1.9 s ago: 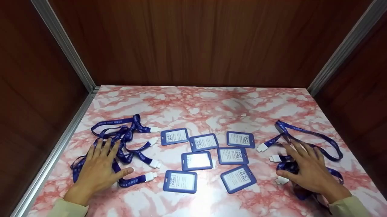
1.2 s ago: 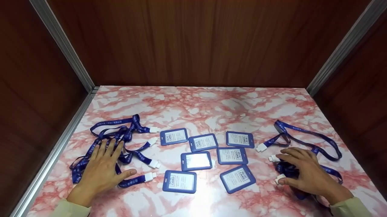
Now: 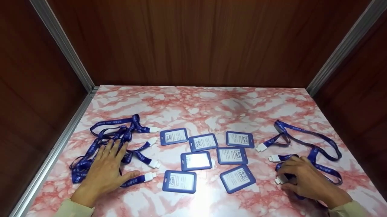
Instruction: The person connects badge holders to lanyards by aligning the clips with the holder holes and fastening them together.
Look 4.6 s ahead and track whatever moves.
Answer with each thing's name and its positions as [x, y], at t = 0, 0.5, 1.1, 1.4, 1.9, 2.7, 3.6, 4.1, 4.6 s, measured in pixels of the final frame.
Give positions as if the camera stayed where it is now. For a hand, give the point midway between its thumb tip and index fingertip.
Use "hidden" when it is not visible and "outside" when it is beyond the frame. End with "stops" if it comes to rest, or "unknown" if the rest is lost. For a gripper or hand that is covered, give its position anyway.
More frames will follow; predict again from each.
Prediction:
left hand: [136, 155] [139, 157] [144, 158] [149, 159] [157, 159] [171, 164] [188, 169] [198, 172] [209, 174]
right hand: [280, 180] [281, 178] [279, 178] [277, 178] [276, 177] [275, 177] [273, 176] stops

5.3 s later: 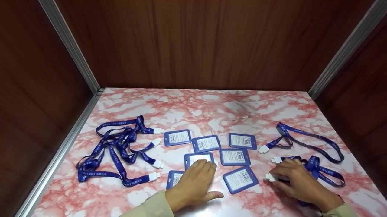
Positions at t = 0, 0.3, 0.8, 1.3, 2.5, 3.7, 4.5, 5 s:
left hand: [222, 177] [228, 177] [235, 180] [236, 183] stops
right hand: [274, 177] [273, 177] [272, 177] [272, 176] [271, 176] [269, 177] [268, 180] [265, 181]

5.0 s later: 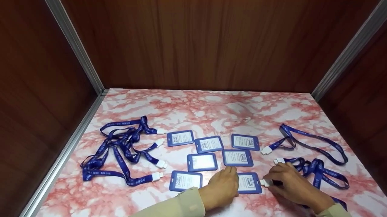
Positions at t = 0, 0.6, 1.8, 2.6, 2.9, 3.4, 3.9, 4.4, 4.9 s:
left hand: [239, 184] [239, 184] [239, 184] [239, 184] [239, 183] [240, 182] [238, 180] [232, 174] [226, 172]
right hand: [268, 182] [266, 182] [264, 182] [264, 183] [263, 183] [265, 181] [266, 179] [268, 178] [270, 175]

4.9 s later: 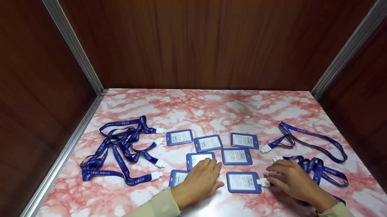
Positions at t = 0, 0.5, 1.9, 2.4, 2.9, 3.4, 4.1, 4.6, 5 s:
left hand: [226, 171] [222, 172] [220, 172] [221, 171] [222, 170] [224, 168] [227, 163] [229, 161] [232, 159]
right hand: [269, 173] [273, 167] [279, 153] [280, 157] [281, 158] [279, 157] [275, 158] stops

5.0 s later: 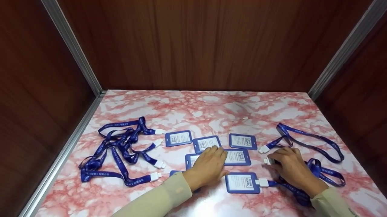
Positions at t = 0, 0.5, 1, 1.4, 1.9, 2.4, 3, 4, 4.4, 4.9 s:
right hand: [271, 160] [272, 159] [271, 160] [271, 160] [270, 160] [270, 160] [269, 160] [265, 160] stops

